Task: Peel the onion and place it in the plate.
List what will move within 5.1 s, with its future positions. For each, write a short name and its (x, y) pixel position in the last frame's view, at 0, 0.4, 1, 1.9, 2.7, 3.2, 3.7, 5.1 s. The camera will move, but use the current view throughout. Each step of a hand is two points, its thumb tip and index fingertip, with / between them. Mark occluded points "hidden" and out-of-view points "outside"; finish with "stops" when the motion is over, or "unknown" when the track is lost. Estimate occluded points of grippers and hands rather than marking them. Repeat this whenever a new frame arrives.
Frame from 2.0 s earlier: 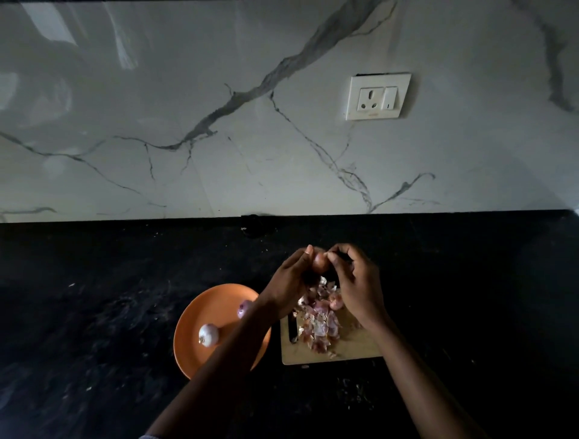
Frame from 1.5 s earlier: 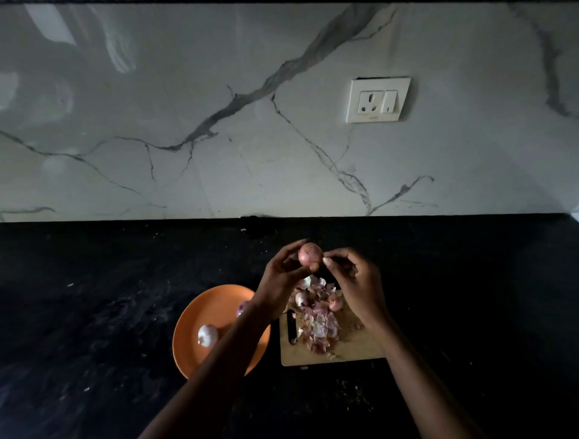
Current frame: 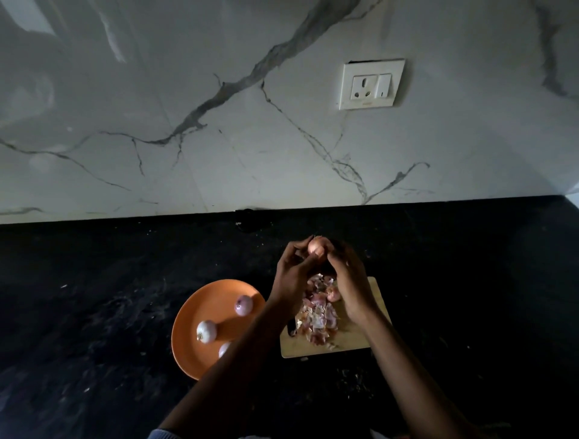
small red onion: (318, 248) (316, 249) (316, 251) (305, 246) (306, 252) (310, 254) (311, 250) (313, 261)
left hand: (321, 250)/(317, 244) (308, 250)/(317, 240) (305, 249)/(312, 248) (298, 244)/(307, 240) (295, 245)/(314, 249) (301, 246)/(311, 248) (298, 238)/(321, 248) (315, 264)/(314, 249)
right hand: (326, 252)/(324, 244) (316, 252)/(323, 235) (320, 254)/(324, 239) (318, 260)/(321, 248) (319, 241)/(317, 240) (323, 246)/(322, 244) (326, 244)/(323, 238) (325, 254)/(321, 252)

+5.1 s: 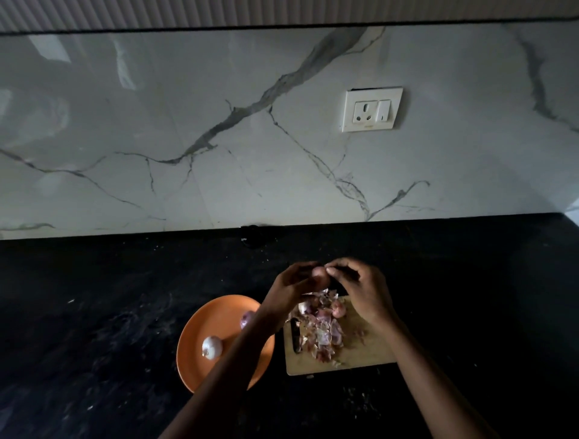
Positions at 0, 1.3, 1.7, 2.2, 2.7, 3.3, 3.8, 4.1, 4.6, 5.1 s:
small red onion: (319, 276) (327, 272) (327, 266) (325, 269) (327, 268) (333, 262) (341, 267) (334, 277) (328, 274) (328, 273)
left hand: (321, 279)/(320, 264) (315, 269)/(314, 263) (316, 266)/(315, 256) (311, 267)/(309, 270) (313, 266)/(314, 265) (309, 262)/(316, 262) (302, 295)/(308, 294) (316, 278)/(316, 273) stops
right hand: (330, 269)/(327, 267) (318, 285)/(327, 258) (318, 284)/(328, 255) (324, 286)/(323, 258) (324, 285)/(328, 257) (326, 275)/(335, 253) (336, 278)/(341, 260) (332, 287)/(335, 271) (325, 285)/(328, 267) (327, 285)/(329, 268)

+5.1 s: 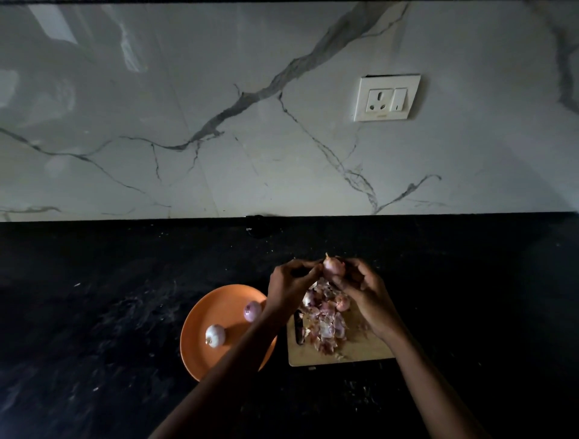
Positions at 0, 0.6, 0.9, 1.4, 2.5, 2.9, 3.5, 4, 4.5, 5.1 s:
left hand: (320, 269)/(322, 265) (322, 266)/(322, 268) (321, 262)/(327, 264) (318, 265)/(320, 266) (324, 269)/(326, 262) (321, 269)/(319, 264) (319, 261)/(318, 262) (314, 270)/(315, 271) (328, 261)/(329, 258) (334, 263)/(326, 255)
right hand: (333, 279)/(336, 262) (338, 270)/(332, 260) (343, 268)/(334, 259) (329, 274)/(332, 256) (335, 274)/(337, 254) (329, 276)/(333, 257) (331, 273)/(334, 254) (334, 274)/(334, 256) (340, 267)/(341, 249) (338, 273)/(336, 253)

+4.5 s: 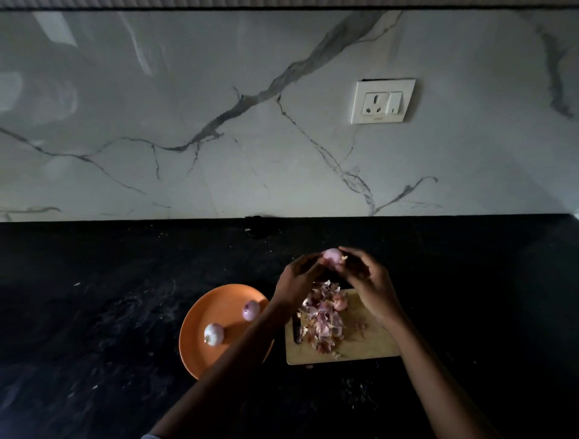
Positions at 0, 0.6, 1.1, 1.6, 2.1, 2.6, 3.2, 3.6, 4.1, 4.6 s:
left hand: (325, 260)/(326, 257) (331, 262)/(324, 254) (318, 258)/(322, 255) (314, 259)/(319, 260) (326, 260)/(327, 257) (331, 262)/(324, 251) (323, 258)/(320, 253) (322, 263)/(317, 251) (325, 257)/(319, 251) (321, 253)/(307, 252)
right hand: (337, 266)/(338, 249) (335, 272)/(334, 252) (328, 267)/(333, 250) (331, 266)/(333, 251) (338, 260)/(337, 245) (331, 258)/(332, 248) (330, 257)/(331, 247) (326, 260)/(329, 248) (331, 253)/(338, 248) (329, 255)/(337, 248)

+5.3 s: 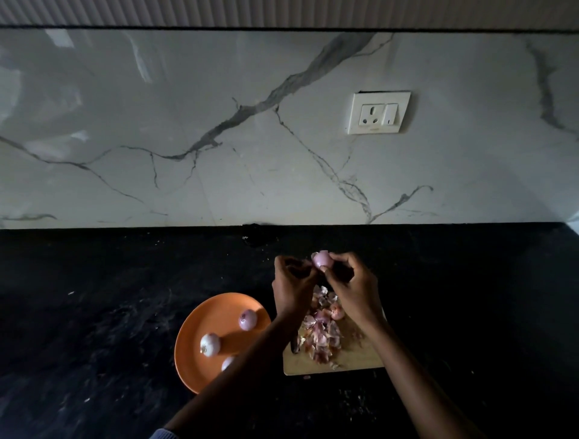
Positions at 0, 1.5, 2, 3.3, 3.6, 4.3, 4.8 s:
small red onion: (322, 261) (320, 263) (328, 265) (330, 260) (330, 260) (340, 265) (336, 265)
left hand: (319, 269)/(301, 265) (311, 260)/(298, 263) (318, 266)/(318, 261) (325, 263)/(319, 262) (323, 270)/(309, 262) (302, 278)/(300, 272) (330, 269)/(326, 265)
right hand: (322, 270)/(328, 260) (325, 266)/(328, 257) (337, 267)/(334, 253) (330, 260)/(335, 252) (334, 259)/(330, 246) (343, 260)/(339, 256) (334, 257)/(334, 261)

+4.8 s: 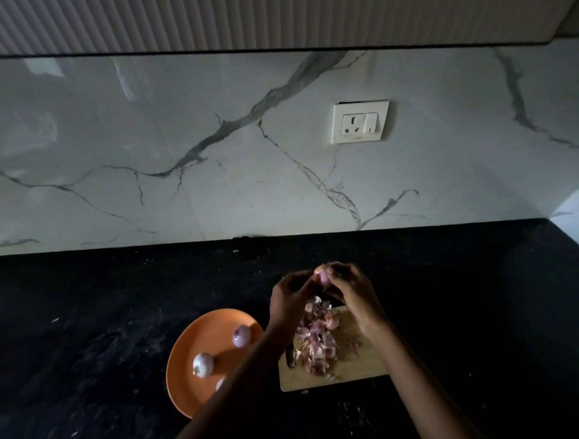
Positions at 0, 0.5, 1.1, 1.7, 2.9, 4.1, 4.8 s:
small red onion: (326, 275) (318, 271) (317, 274) (317, 284) (331, 271) (319, 278) (315, 281)
left hand: (320, 279)/(316, 275) (308, 268)/(308, 271) (298, 283)/(296, 279) (317, 281)/(315, 272) (297, 302)/(305, 298) (311, 279)/(307, 278) (312, 278)/(305, 279)
right hand: (323, 267)/(324, 270) (318, 265)/(322, 264) (317, 270)/(321, 262) (310, 294)/(323, 255) (334, 276)/(333, 263) (321, 277)/(316, 262) (316, 276)/(313, 262)

